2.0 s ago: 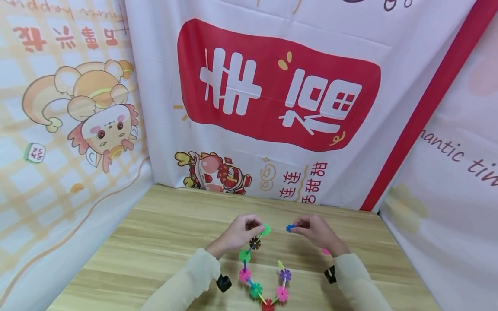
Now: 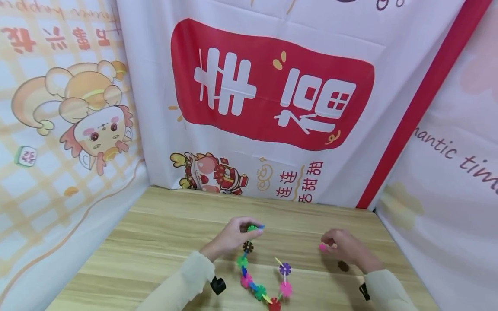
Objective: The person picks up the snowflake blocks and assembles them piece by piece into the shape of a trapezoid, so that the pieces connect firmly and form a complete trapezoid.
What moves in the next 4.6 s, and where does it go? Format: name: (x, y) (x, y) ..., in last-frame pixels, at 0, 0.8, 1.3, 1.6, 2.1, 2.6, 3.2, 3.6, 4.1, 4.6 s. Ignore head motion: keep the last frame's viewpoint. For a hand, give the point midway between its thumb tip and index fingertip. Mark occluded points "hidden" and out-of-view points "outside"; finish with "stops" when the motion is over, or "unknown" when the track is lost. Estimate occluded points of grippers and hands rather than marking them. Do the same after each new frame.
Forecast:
multicolored snowflake block chain: (259, 282) (263, 257) (261, 259) (262, 260) (265, 264) (269, 268) stops
blue snowflake block: (261, 227) (258, 216) (256, 217) (256, 218) (257, 221) (254, 223) (254, 227) (251, 227) (248, 229) (247, 229)
pink snowflake block: (323, 247) (309, 236) (272, 215) (265, 215) (262, 218) (259, 219) (259, 220) (256, 220) (252, 220) (252, 222)
pink snowflake block: (336, 251) (336, 251) (336, 251) (336, 251) (336, 251) (336, 251) (335, 248) (321, 242) (267, 230) (258, 227)
left hand: (259, 229) (256, 217) (254, 220) (255, 220) (258, 223) (255, 222) (254, 220) (252, 220) (248, 220) (248, 220)
right hand: (317, 245) (304, 235) (269, 215) (263, 215) (260, 218) (303, 226) (328, 250) (315, 245) (264, 233) (255, 229)

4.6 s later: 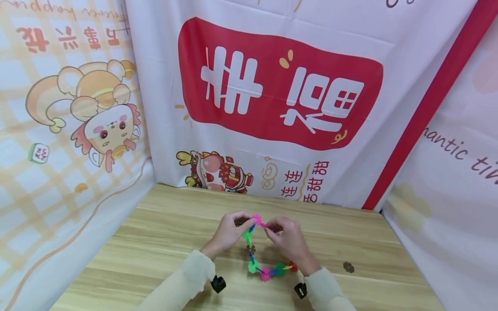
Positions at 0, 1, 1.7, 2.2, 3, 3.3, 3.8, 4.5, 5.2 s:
multicolored snowflake block chain: (272, 270) (278, 277) (279, 279) (279, 278) (278, 280) (279, 280) stops
brown snowflake block: (349, 267) hidden (348, 267) (303, 247) (272, 237) stops
left hand: (253, 219) (257, 225) (261, 227) (261, 228) (259, 230) (260, 231) stops
right hand: (260, 228) (310, 240) (341, 267) (301, 247) (271, 236) (272, 237) (273, 236) (274, 235) (274, 249)

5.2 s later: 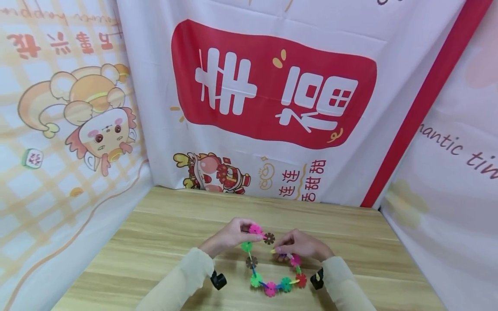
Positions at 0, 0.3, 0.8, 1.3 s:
right hand: (271, 248) (275, 243) stops

